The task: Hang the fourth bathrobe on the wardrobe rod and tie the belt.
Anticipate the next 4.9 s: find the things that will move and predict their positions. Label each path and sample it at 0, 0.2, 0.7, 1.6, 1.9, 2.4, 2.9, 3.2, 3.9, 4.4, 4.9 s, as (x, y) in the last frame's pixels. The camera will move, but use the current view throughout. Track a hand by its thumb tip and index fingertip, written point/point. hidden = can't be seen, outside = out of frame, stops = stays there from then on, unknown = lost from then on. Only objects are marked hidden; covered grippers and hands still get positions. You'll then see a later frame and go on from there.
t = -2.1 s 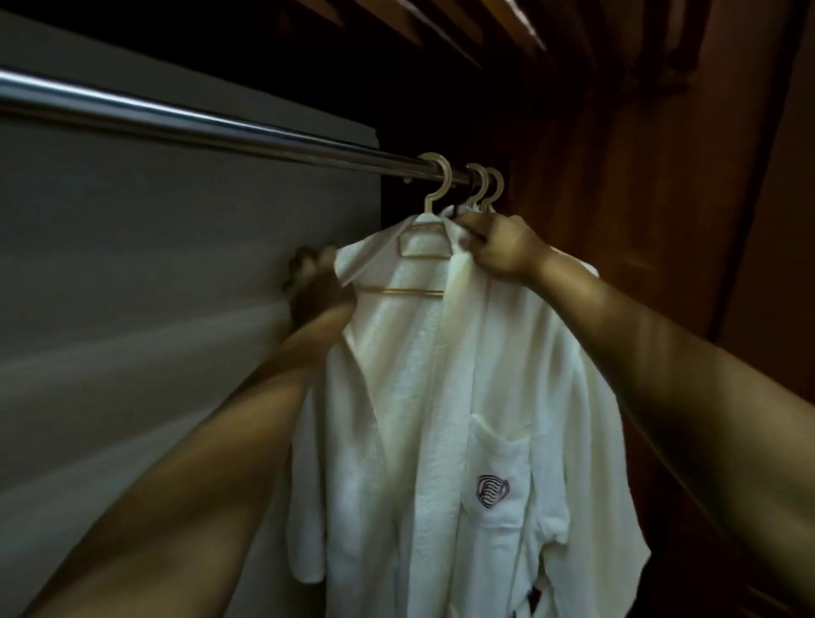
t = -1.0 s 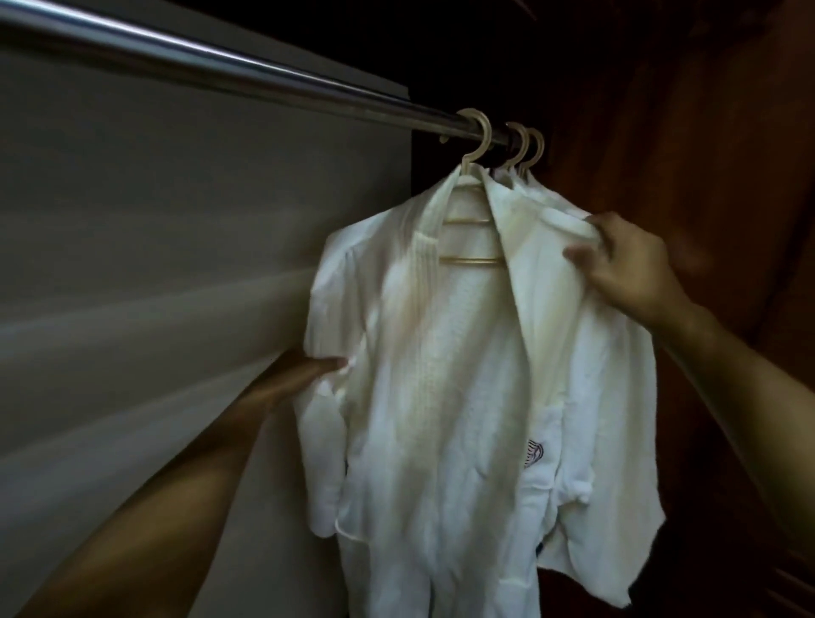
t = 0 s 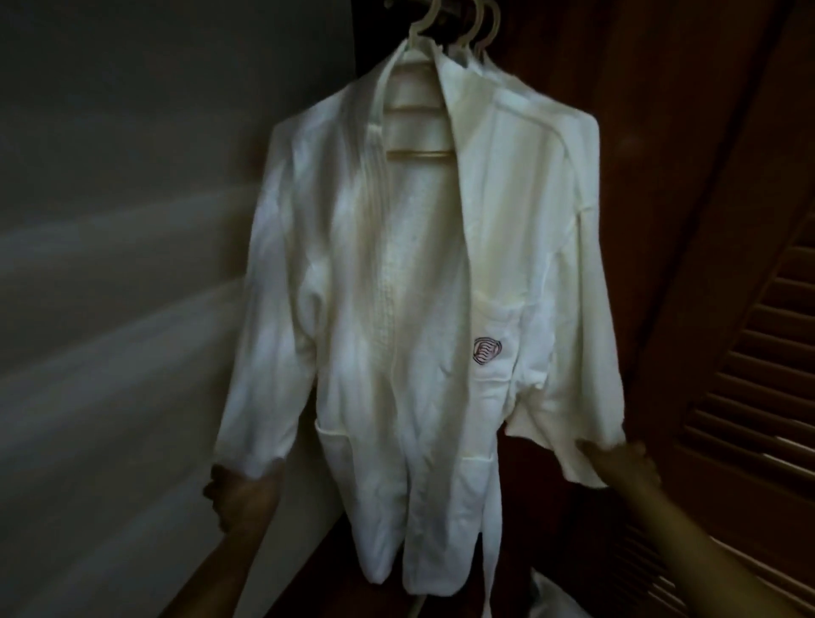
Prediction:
white bathrobe with belt: (420, 312) (422, 305) (421, 294) (432, 304) (442, 315) (443, 324) (424, 317) (429, 309) (441, 311) (439, 310) (413, 306)
left hand: (281, 463)/(228, 480) (345, 462)/(340, 466) (454, 396)/(455, 380) (431, 433)/(437, 421) (336, 387)/(350, 387) (393, 481)/(408, 490) (376, 494)/(383, 488) (388, 480)/(377, 490) (404, 517)/(411, 503) (381, 451)/(377, 461) (294, 449)/(301, 447)
right hand: (570, 446)/(625, 452) (522, 481)/(527, 483) (500, 432)/(505, 404) (479, 460)/(489, 450) (535, 449)/(544, 455) (545, 429)/(548, 419) (456, 513)/(465, 474) (409, 443)/(413, 428) (440, 430)/(431, 429) (422, 424)/(405, 404) (388, 375)/(376, 356)

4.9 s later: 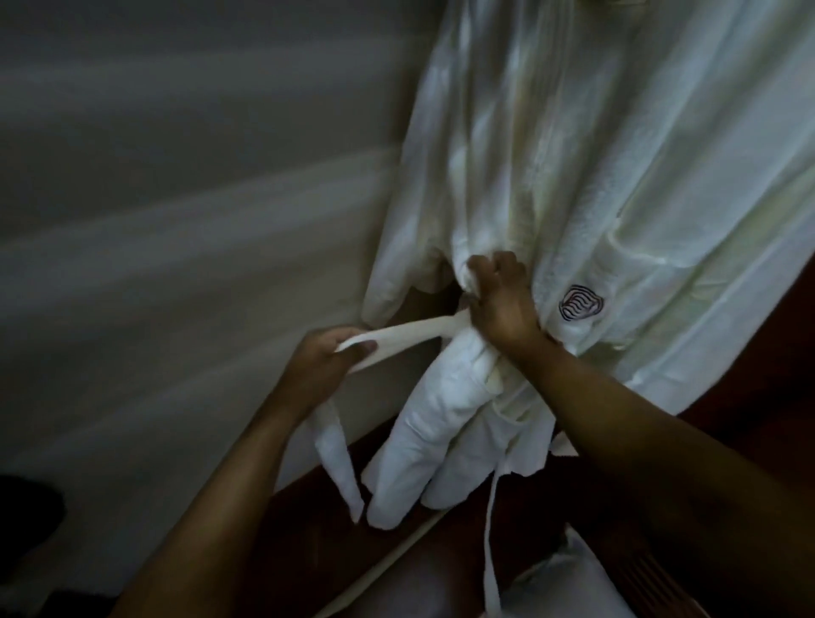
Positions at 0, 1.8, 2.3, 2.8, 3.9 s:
white bathrobe with belt: (535, 229) (550, 260) (537, 251) (510, 249) (547, 242)
left hand: (373, 343)/(379, 342) (420, 345)/(402, 328) (429, 383)/(419, 351) (421, 366)/(407, 345) (426, 358)/(428, 354)
right hand: (483, 298)/(476, 276) (649, 411)/(643, 416) (641, 373)/(615, 370) (552, 400)/(568, 397) (610, 417)/(607, 403)

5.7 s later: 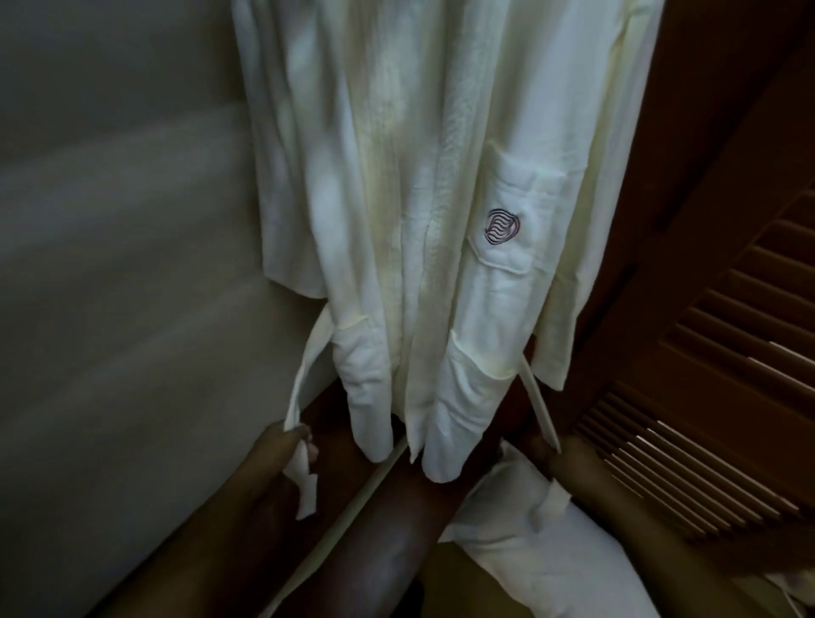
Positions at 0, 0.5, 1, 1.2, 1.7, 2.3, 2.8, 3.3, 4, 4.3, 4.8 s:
white bathrobe with belt: hidden (413, 212) (419, 210) (418, 198) (415, 198) (417, 193) (413, 194) stops

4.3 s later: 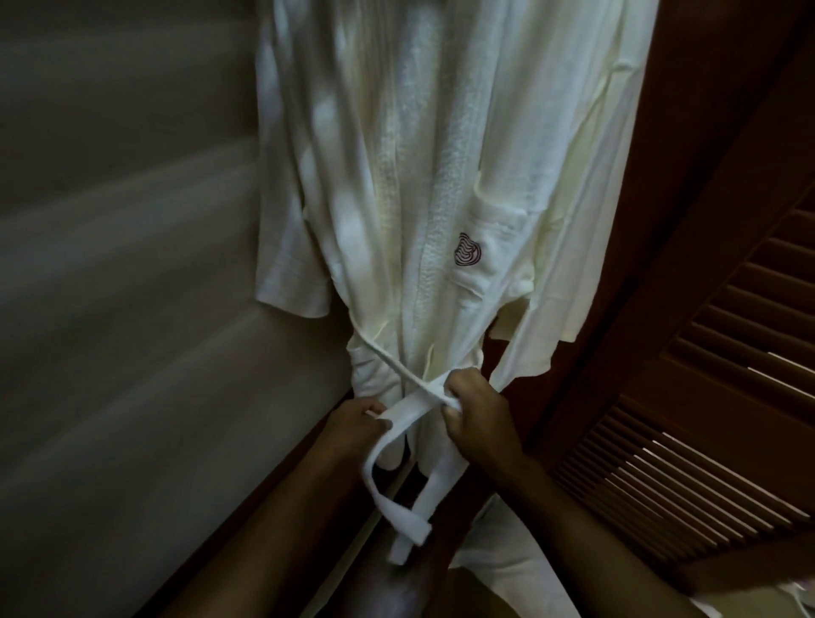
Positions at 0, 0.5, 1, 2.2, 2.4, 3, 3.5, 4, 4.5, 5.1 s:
left hand: (389, 424)/(390, 418) (403, 397)/(405, 391) (409, 414)/(409, 395) (402, 423)/(411, 400) (411, 409)/(412, 396) (401, 384)/(393, 389) (378, 385)/(367, 389) (397, 400)/(401, 394) (318, 329)/(318, 332) (342, 326)/(325, 316)
right hand: (447, 399)/(449, 400) (424, 451)/(431, 428) (428, 402)/(410, 398) (410, 385)/(421, 397) (423, 363)/(420, 360) (527, 372)/(539, 340) (620, 361)/(645, 348) (417, 409)/(439, 375) (450, 327)/(452, 332) (438, 400)/(445, 378)

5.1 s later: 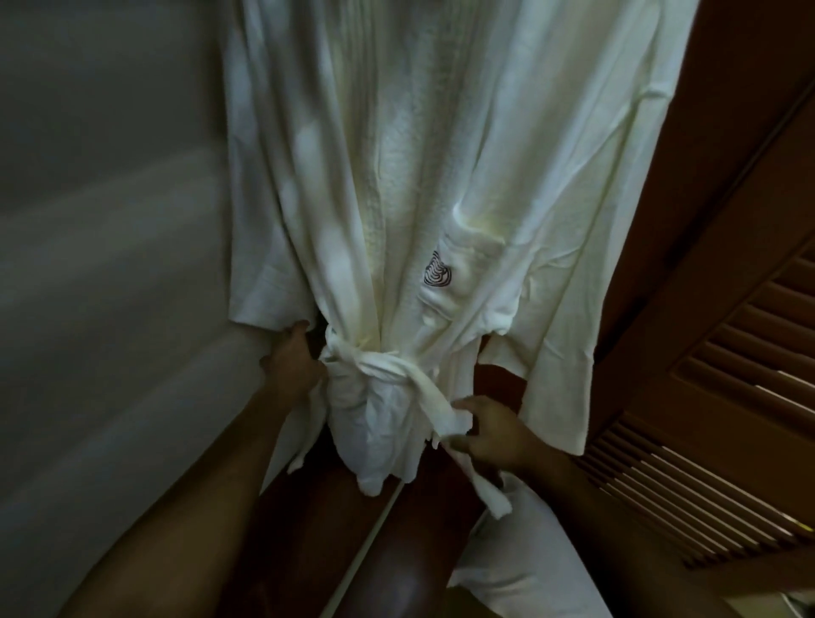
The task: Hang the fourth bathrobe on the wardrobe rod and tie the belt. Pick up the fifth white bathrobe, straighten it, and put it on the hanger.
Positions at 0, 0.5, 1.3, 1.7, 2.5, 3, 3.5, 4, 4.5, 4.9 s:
white bathrobe with belt: (407, 236) (420, 219) (414, 230) (412, 229) (407, 229) (404, 227) (414, 224) (419, 215) (414, 225) (414, 225)
left hand: (329, 354)/(310, 342) (360, 241)/(352, 237) (384, 378)/(377, 390) (376, 400)/(384, 408) (353, 278)/(329, 278) (334, 253)/(296, 245) outside outside (485, 205)/(491, 173) (766, 372)/(791, 375)
right hand: (443, 442)/(448, 413) (465, 295)/(481, 322) (400, 401)/(405, 405) (404, 397)/(412, 399) (452, 319)/(470, 339) (462, 345)/(472, 340) outside outside (723, 274)/(714, 229) outside

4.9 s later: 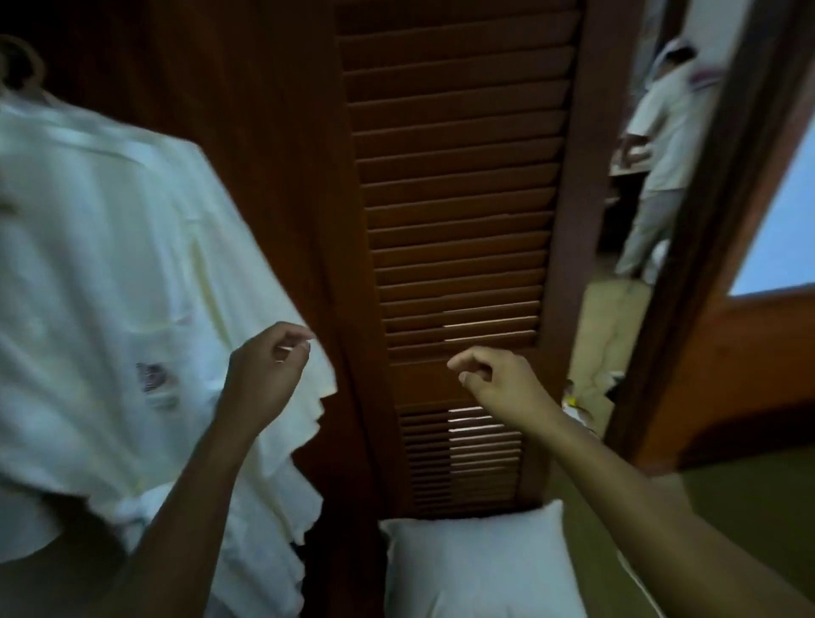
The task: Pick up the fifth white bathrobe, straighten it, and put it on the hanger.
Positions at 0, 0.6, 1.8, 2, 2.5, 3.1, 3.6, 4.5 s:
left hand: (305, 344)/(314, 339) outside unknown
right hand: (464, 377)/(450, 368) outside unknown

